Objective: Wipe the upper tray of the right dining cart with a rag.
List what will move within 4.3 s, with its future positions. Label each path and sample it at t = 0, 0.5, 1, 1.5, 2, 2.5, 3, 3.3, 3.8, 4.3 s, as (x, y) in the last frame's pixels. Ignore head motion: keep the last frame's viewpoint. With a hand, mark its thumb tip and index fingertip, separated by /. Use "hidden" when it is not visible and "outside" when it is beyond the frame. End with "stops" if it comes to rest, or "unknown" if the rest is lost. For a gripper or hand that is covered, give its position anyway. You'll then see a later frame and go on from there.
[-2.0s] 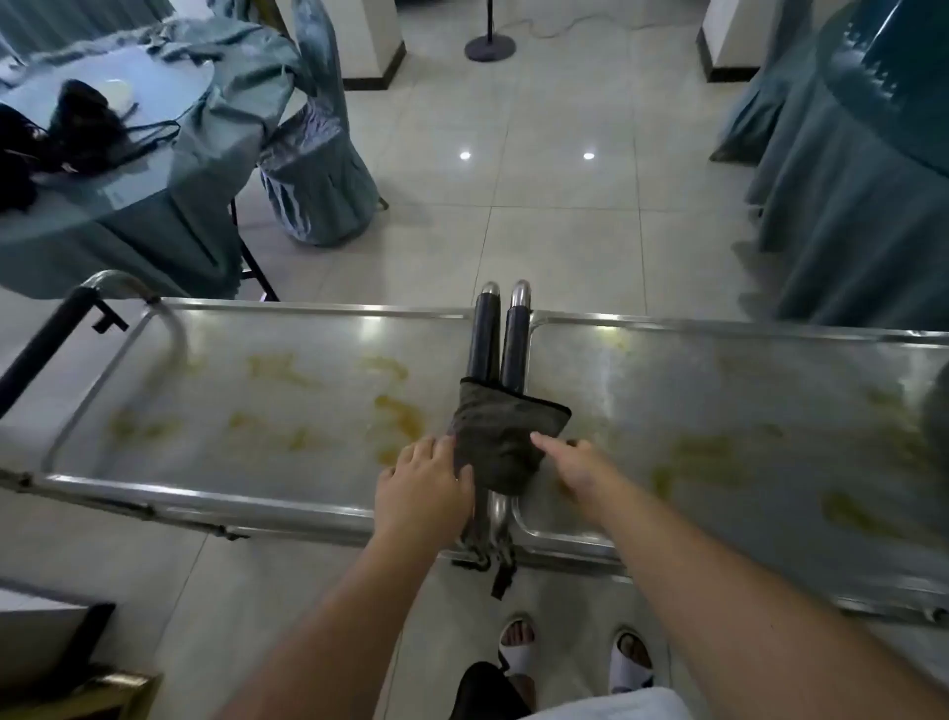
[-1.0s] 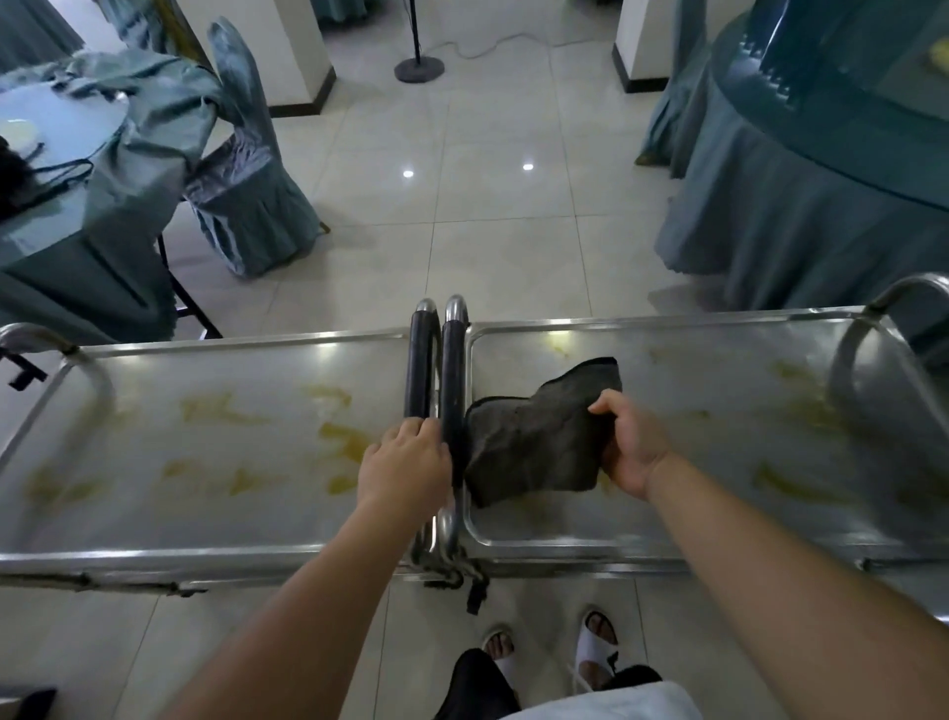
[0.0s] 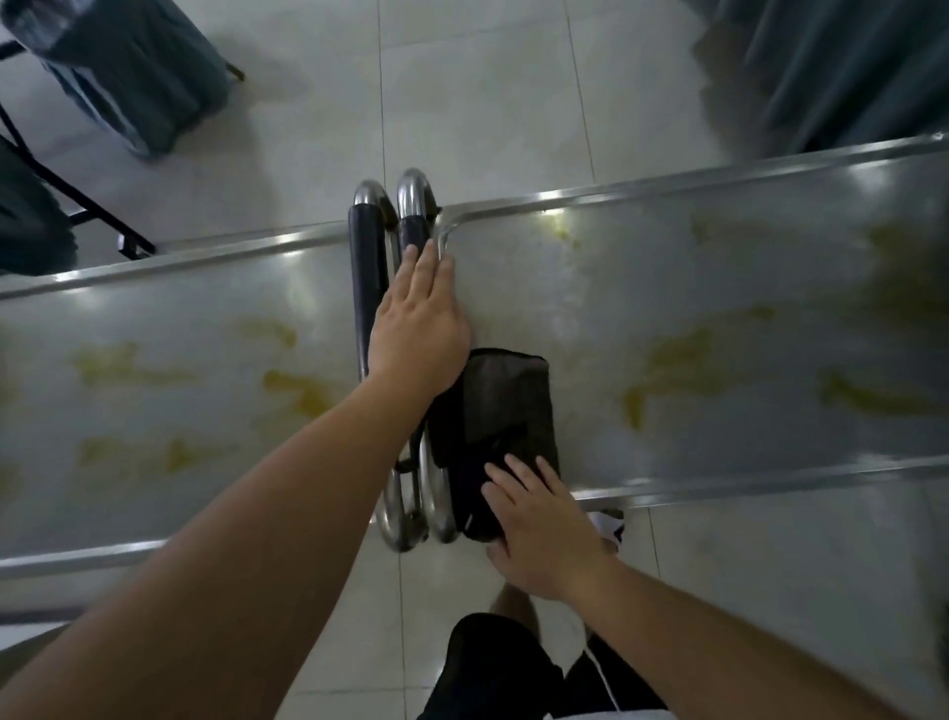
dark grey and purple rag: (501, 430) (503, 386) (490, 247) (586, 422) (565, 256) (614, 319) (663, 376) (637, 230) (700, 371) (719, 294)
left hand: (455, 299)/(440, 248) (458, 292)/(424, 245) (454, 304)/(423, 247) (456, 298)/(426, 238) (470, 295)/(422, 245) (481, 300)/(435, 244) (482, 307)/(441, 249) (484, 311)/(436, 253) (483, 303)/(434, 249) (482, 311)/(435, 252)
right hand: (496, 539)/(489, 489) (455, 410)/(463, 366) (465, 250)/(468, 217) (562, 460)/(563, 408) (539, 280)/(541, 241) (587, 342)/(589, 300) (638, 395)/(638, 349) (607, 248)/(613, 210) (669, 391)/(671, 345) (696, 320)/(692, 277)

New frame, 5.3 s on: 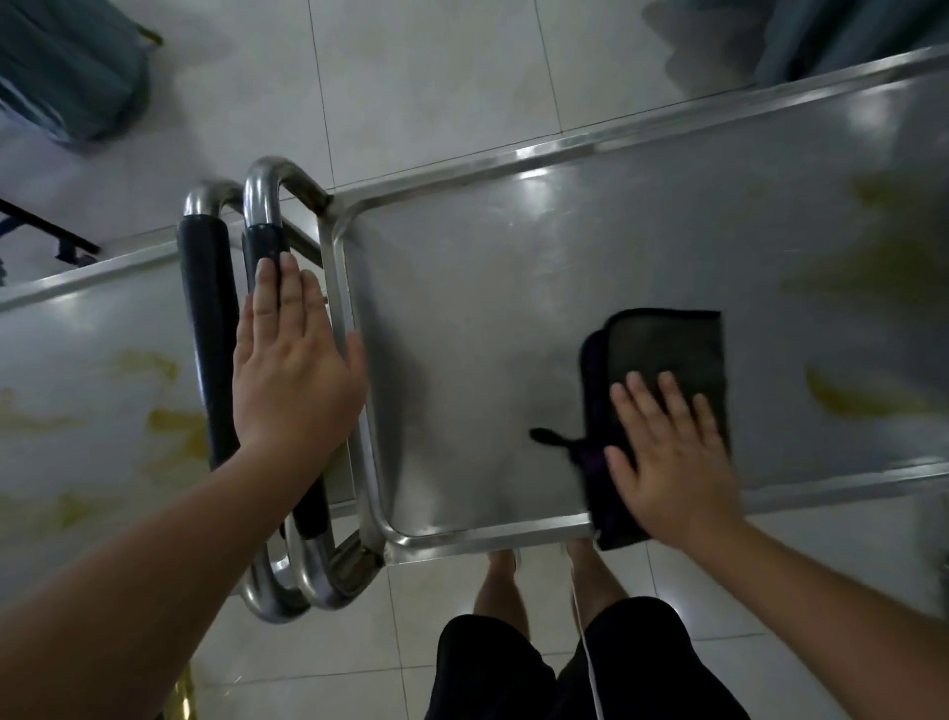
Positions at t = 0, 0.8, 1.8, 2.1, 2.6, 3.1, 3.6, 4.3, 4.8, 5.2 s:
dark grey and purple rag: (652, 416) (678, 342) (625, 227) (611, 184) (378, 267) (491, 213) (477, 427) (703, 391) (704, 387) (732, 386)
left hand: (349, 323)/(290, 263) (356, 323)/(295, 265) (342, 317)/(293, 264) (339, 316)/(289, 264) (342, 318)/(293, 265) (340, 318)/(291, 265) (337, 317)/(289, 261) (341, 328)/(314, 259) (462, 387)/(465, 330) (645, 343)/(619, 293)
right hand: (616, 446)/(627, 385) (641, 371)/(655, 315) (593, 260)/(606, 209) (563, 194)/(611, 160) (372, 296)/(360, 249) (451, 247)/(479, 197) (468, 475)/(455, 413) (665, 417)/(689, 356) (662, 414)/(689, 354) (699, 425)/(711, 358)

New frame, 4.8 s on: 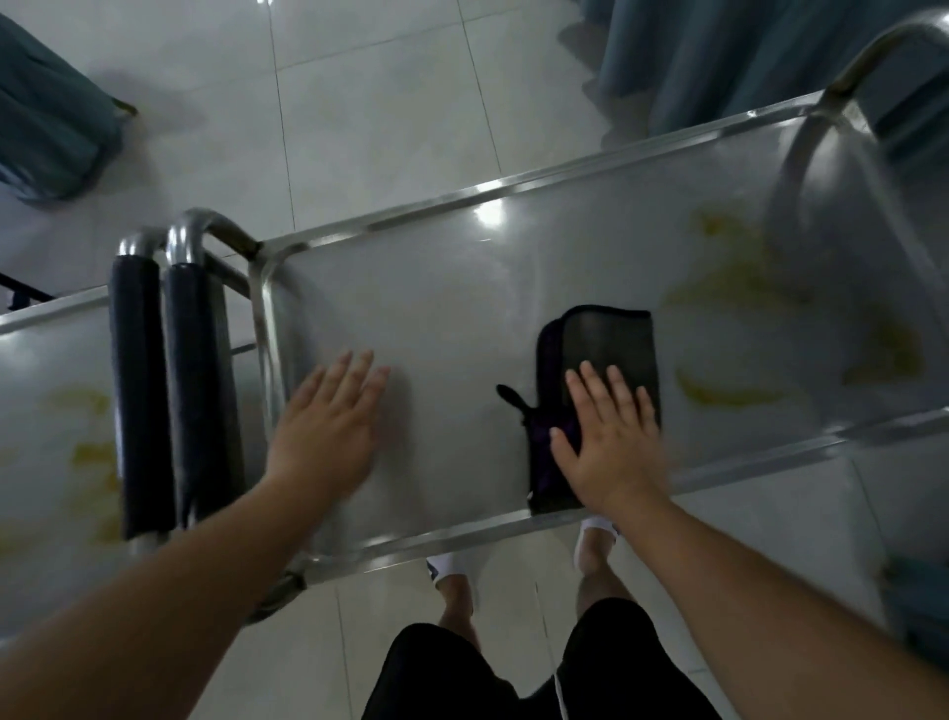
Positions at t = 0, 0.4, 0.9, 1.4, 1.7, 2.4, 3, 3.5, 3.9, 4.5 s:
dark grey and purple rag: (593, 401) (617, 399) (801, 342) (803, 313) (575, 310) (686, 222) (658, 188) (716, 164) (717, 167) (891, 345)
left hand: (369, 405)/(376, 354) (534, 361)/(513, 319) (504, 332)/(470, 296) stops
right hand: (559, 427)/(580, 372) (591, 435)/(598, 375) (780, 381)/(774, 323) (752, 336)/(797, 297) (560, 352)/(552, 296) (640, 240)/(681, 208) (644, 193)/(632, 146) (678, 186)/(707, 148) (704, 185)/(704, 138) (868, 379)/(882, 327)

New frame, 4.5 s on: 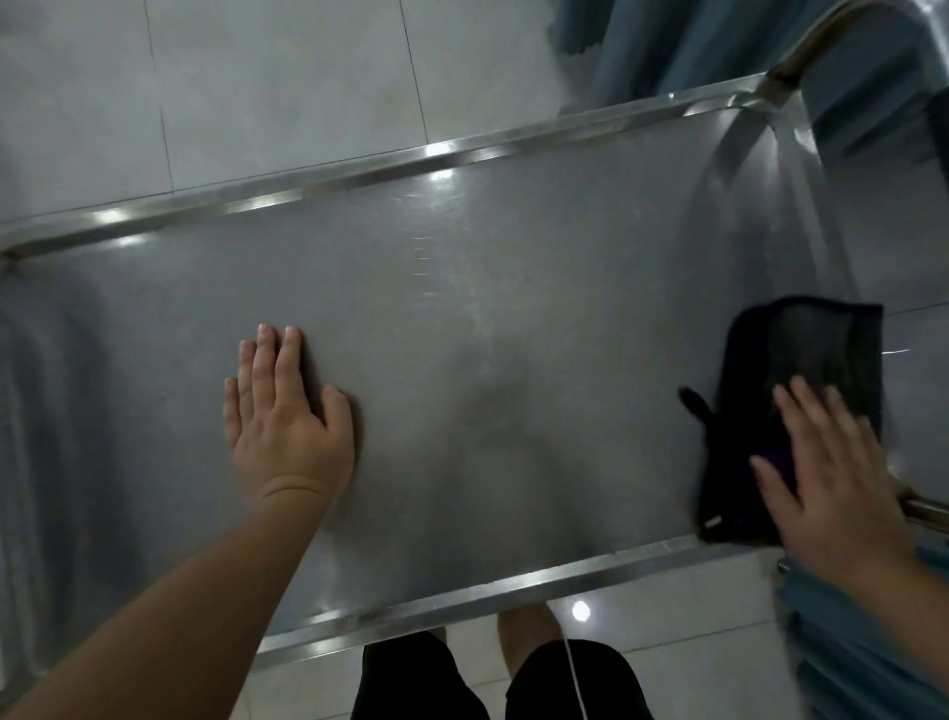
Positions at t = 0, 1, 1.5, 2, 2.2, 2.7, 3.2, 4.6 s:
dark grey and purple rag: (789, 416) (648, 264) (590, 312) (532, 192) (552, 447) (444, 268) (440, 351) (352, 499)
left hand: (323, 388)/(279, 332) (326, 388)/(279, 329) (329, 393)/(281, 333) (332, 394)/(284, 334) (334, 395)/(284, 334) (338, 397)/(286, 336) (343, 400)/(293, 338) (227, 484)/(206, 403)
right hand: (758, 456)/(783, 388) (612, 301)/(626, 237) (559, 367)/(562, 299) (488, 240)/(512, 176) (522, 472)/(548, 468) (409, 299)/(434, 282) (408, 395)/(421, 320) (297, 612)/(339, 484)

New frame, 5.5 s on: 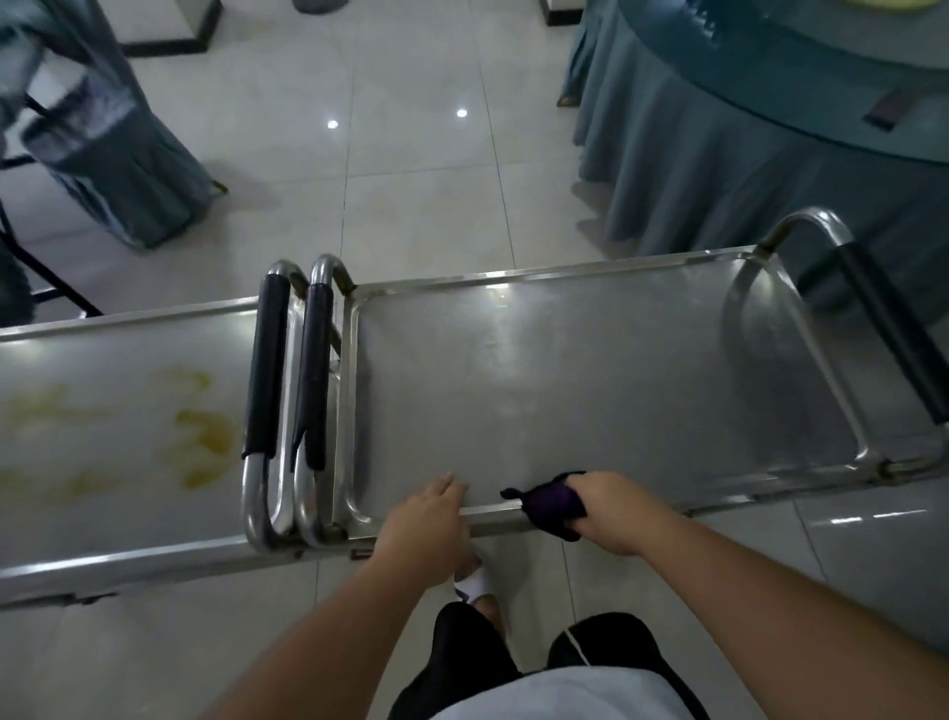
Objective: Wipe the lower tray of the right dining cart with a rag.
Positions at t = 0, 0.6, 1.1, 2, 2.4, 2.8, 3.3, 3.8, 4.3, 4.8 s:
dark grey and purple rag: (552, 505) (643, 668) outside (462, 669) (446, 604) (410, 521) (387, 506) (576, 476) (388, 477) (541, 427)
left hand: (461, 517)/(461, 478) (535, 718)/(518, 646) outside (383, 711)/(383, 664) (392, 582)/(379, 567) (376, 523)/(375, 523) (372, 523)/(374, 533) stops
right hand: (567, 520)/(569, 500) (660, 678)/(656, 654) outside/(580, 712) (464, 678)/(473, 677) (438, 612)/(444, 600) (406, 526)/(411, 506) (387, 520)/(378, 498) (576, 488)/(589, 469) (390, 489)/(395, 469) (542, 436)/(556, 429)

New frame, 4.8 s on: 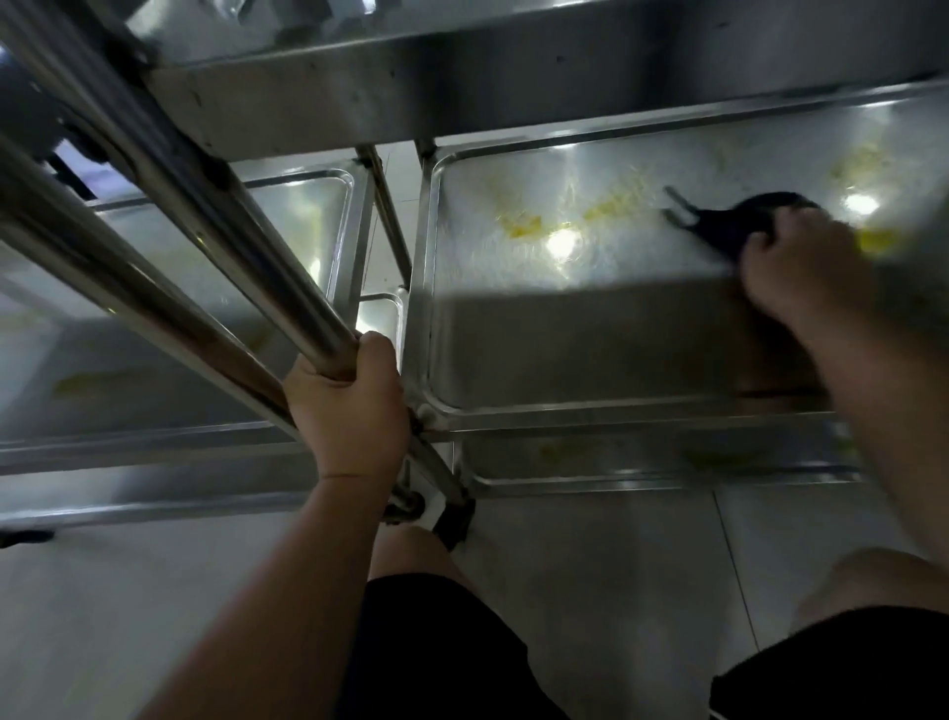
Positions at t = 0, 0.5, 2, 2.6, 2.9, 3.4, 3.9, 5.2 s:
dark grey and purple rag: (752, 226) (442, 270) (739, 328) (707, 344) (834, 324) outside outside (752, 240)
left hand: (374, 344)/(377, 380) (374, 338)/(373, 379) (369, 342)/(381, 368) (539, 473)/(525, 474) (736, 396)/(729, 374) (778, 324)/(745, 316) (775, 338)/(742, 316) (788, 344)/(725, 289)
right hand: (761, 234)/(783, 236) (450, 282)/(450, 261) (758, 353)/(753, 327) (738, 366)/(707, 327) (858, 349)/(839, 311) outside outside (779, 256)/(752, 230)

